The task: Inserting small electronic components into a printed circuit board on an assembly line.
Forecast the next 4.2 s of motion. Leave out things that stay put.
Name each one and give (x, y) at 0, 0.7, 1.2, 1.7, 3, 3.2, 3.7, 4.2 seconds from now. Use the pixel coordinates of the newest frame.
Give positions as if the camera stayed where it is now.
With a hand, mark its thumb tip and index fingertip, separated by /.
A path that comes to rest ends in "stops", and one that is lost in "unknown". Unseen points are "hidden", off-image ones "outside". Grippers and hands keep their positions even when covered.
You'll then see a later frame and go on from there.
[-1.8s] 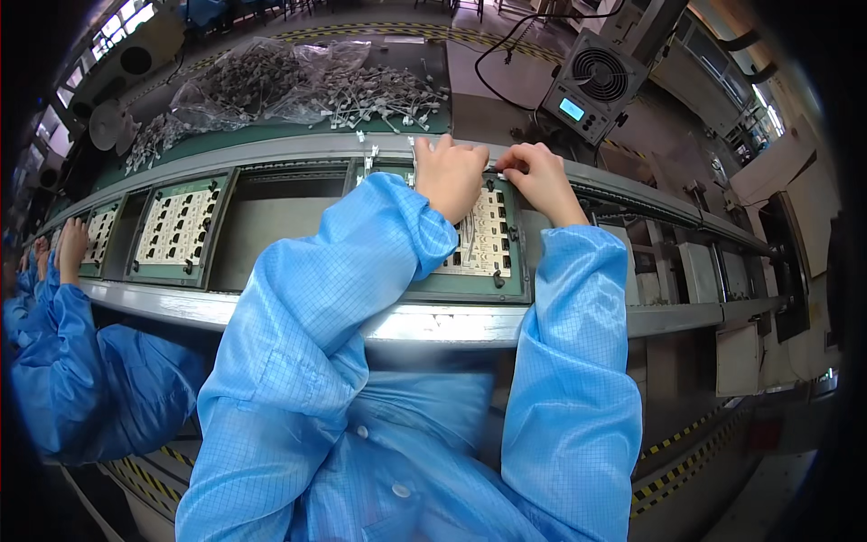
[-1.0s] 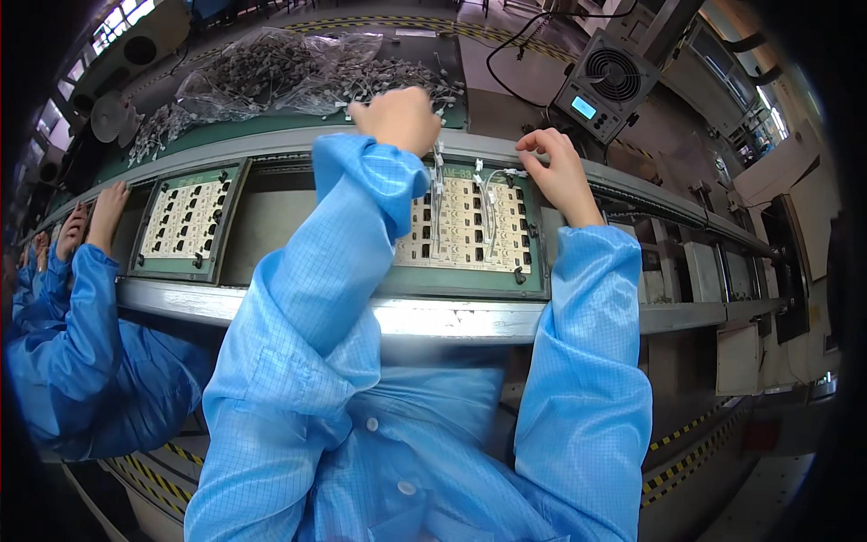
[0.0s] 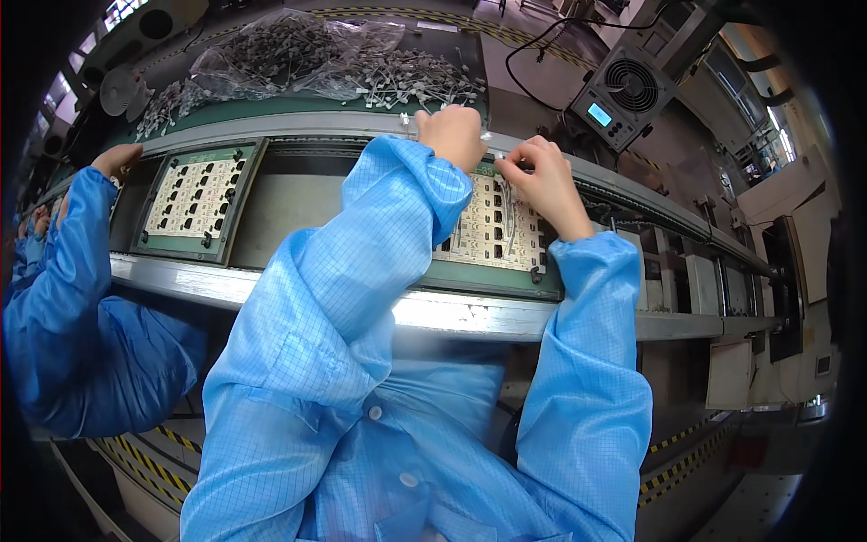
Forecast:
green carrier tray with circuit board: (474, 224) (474, 224) (474, 224) (474, 224) (474, 224) (474, 224) (468, 206) (503, 220)
left hand: (471, 147)/(465, 139) (482, 152)/(488, 151) (431, 134)/(401, 131) (436, 147)/(442, 139) (437, 150)/(445, 155) (438, 150)/(446, 155) (401, 98)/(403, 99) (379, 112)/(383, 113)
right hand: (499, 165)/(512, 169) (505, 169)/(510, 165) (516, 150)/(515, 146) (506, 167)/(501, 167) (466, 156)/(463, 154) (471, 155)/(466, 154) (408, 244)/(375, 229) (426, 277)/(400, 253)

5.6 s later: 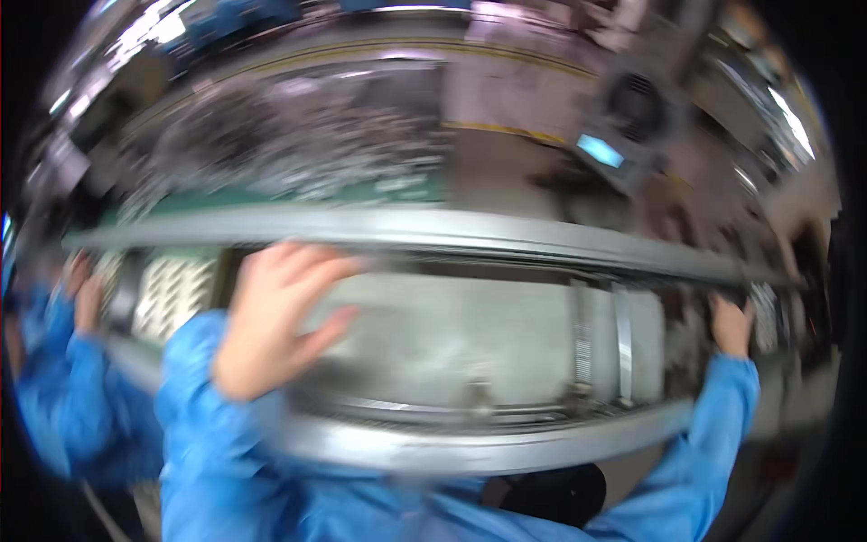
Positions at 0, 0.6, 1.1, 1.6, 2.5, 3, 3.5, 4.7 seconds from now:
green carrier tray with circuit board: (176, 295) (201, 292) (203, 305) (336, 326) stops
grey wire with white connector: hidden hidden hidden hidden (277, 92) (264, 239) (264, 242) hidden
grey wire with white connector: hidden hidden hidden (398, 182) (410, 157) (313, 233) (314, 226) (337, 227)
left hand: (336, 312)/(358, 269) (145, 262)/(143, 246) (143, 274)/(151, 255) (266, 286)/(274, 261) (275, 97)/(279, 90) (280, 265)/(272, 260) (275, 279)/(276, 274) (352, 174)/(360, 159)
right hand: (720, 308)/(716, 298) (386, 227)/(363, 200) (378, 240)/(370, 220) (402, 191)/(409, 183) (424, 140)/(433, 127) (317, 236)/(319, 221) (344, 231)/(336, 213) (350, 259)/(355, 250)

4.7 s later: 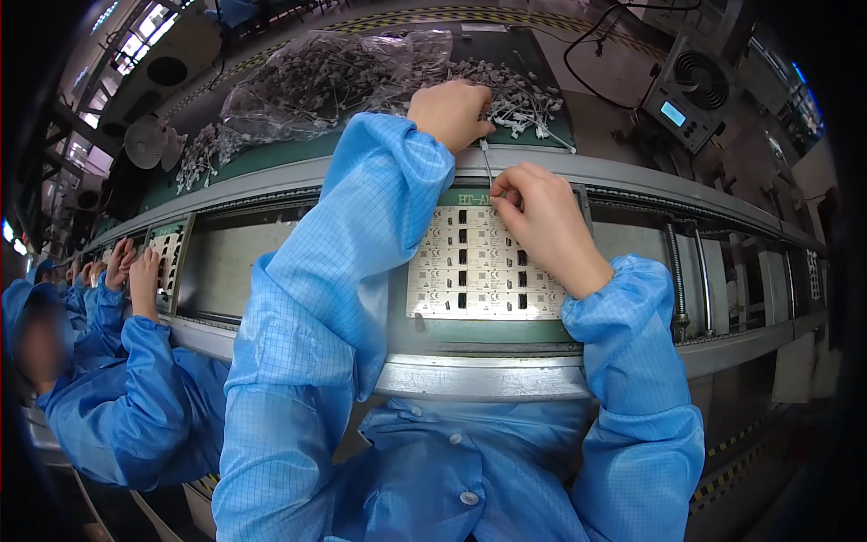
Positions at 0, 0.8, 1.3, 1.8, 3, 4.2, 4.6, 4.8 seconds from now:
grey wire with white connector: hidden (439, 74) (423, 142) (422, 187) (416, 177) (411, 167) stops
left hand: (479, 120)/(483, 107) (444, 79)/(444, 71) (416, 152)/(418, 147) (425, 224)/(424, 218) (419, 222)/(421, 217) stops
right hand: (501, 198)/(503, 190) (486, 216)/(489, 210) (492, 216)/(494, 216) (533, 177)/(529, 162) (599, 108)/(590, 109) (594, 106)/(593, 116) stops

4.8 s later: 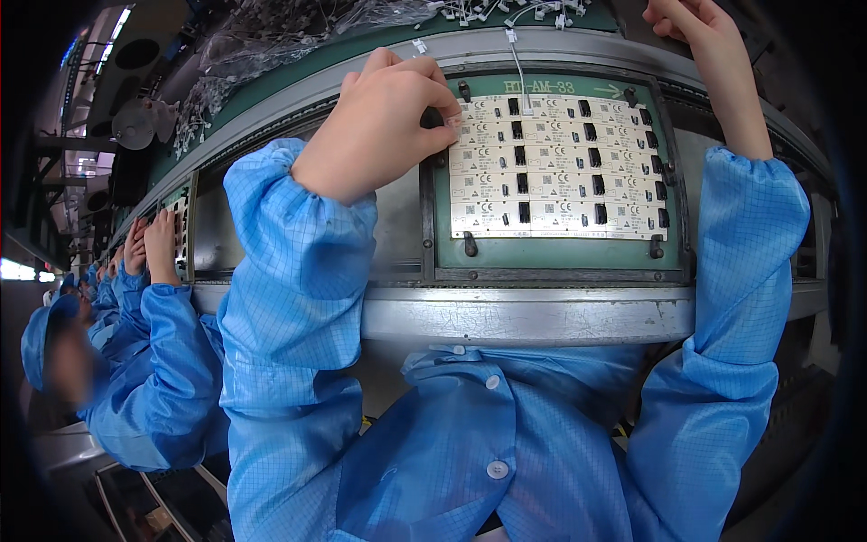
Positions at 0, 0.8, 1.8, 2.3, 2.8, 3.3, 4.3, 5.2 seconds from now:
grey wire with white connector: (425, 60) hidden hidden (443, 96) stops
grey wire with white connector: hidden (615, 13) (580, 59) (578, 59) (586, 66) stops
grey wire with white connector: hidden hidden outside (394, 48) (448, 100) (446, 97) (437, 106) (435, 121)
grey wire with white connector: hidden hidden hidden hidden outside (564, 3) (548, 26) (501, 80)
left hand: (442, 132)/(446, 117) (510, 28)/(512, 13) (476, 11)/outside (403, 82)/(401, 68) (462, 168)/(468, 161) (453, 156)/(450, 156) (446, 188)/(452, 176) outside
right hand: outside (654, 59)/(645, 50) (610, 114)/(613, 111) (610, 104)/(607, 99) outside (614, 26)/(597, 7) (611, 37)/(584, 22) (540, 124)/(540, 123)

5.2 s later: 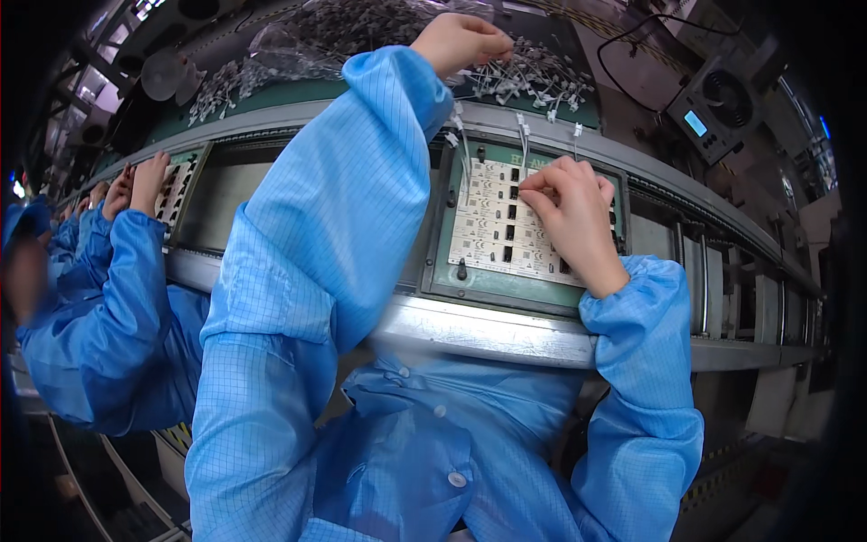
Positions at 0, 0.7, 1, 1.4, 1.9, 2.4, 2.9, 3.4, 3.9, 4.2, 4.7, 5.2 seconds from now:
grey wire with white connector: (526, 153) (537, 169) stops
grey wire with white connector: (509, 57) (517, 65) (403, 185) (391, 193) (417, 190) (445, 188) (474, 186) stops
grey wire with white connector: hidden hidden (585, 99) (560, 81) (616, 54) (571, 71) (575, 84) (598, 134) (583, 154) (533, 177) (540, 185) (538, 187)
grey wire with white connector: hidden hidden hidden hidden hidden hidden hidden hidden hidden (493, 35) (490, 55) (401, 161)
left hand: (517, 50)/(513, 49) (499, 106)/(501, 96) (463, 231)/(471, 225) (458, 239)/(462, 230) (462, 223)/(465, 216) (459, 225)/(463, 216) (456, 242)/(460, 238) (462, 83)/(466, 72) (517, 76)/(519, 71) (502, 32)/(499, 30) (493, 44)/(494, 36) (455, 223)/(466, 212)
right hand: (536, 194)/(536, 193) (556, 215)/(552, 209) (590, 109)/(583, 93) (578, 83)/(575, 80) (612, 65)/(608, 67) (603, 81)/(602, 87) (611, 85)/(593, 80) (610, 152)/(611, 147) (584, 170)/(589, 167) (539, 215)/(545, 211) (548, 227)/(553, 224) (562, 234)/(556, 223)

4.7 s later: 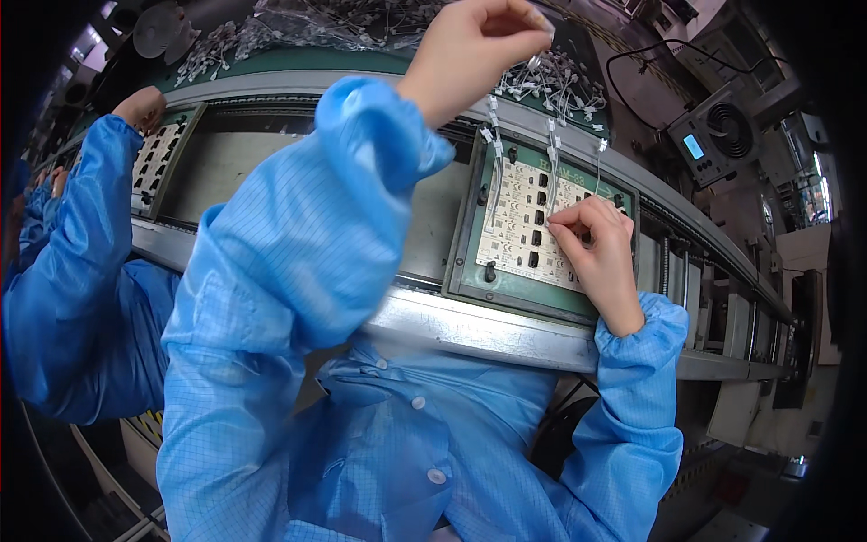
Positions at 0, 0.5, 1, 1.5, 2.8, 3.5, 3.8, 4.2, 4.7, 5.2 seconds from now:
grey wire with white connector: (540, 47) (434, 137) (423, 176) (487, 195) (485, 203) (485, 203) (485, 203) (485, 203) (485, 203) hidden
grey wire with white connector: hidden hidden hidden (562, 95) (629, 180) (585, 180) (586, 181) (587, 180) (579, 175) hidden
left hand: (539, 39)/(538, 33) (479, 213)/(495, 200) (474, 248)/(487, 237) (466, 250)/(479, 239) (498, 191)/(497, 187) (524, 92)/(529, 91) (511, 82)/(516, 77) (517, 39)/(514, 41) (546, 29)/(543, 34) (560, 233)/(574, 225)
right hand: (555, 228)/(559, 226) (570, 235)/(564, 225) (553, 117)/(556, 100) (576, 92)/(573, 98) (650, 209)/(647, 204) (594, 223)/(597, 219) (596, 226)/(599, 225) (597, 225)/(600, 223) (599, 230)/(594, 222) (553, 121)/(548, 114)

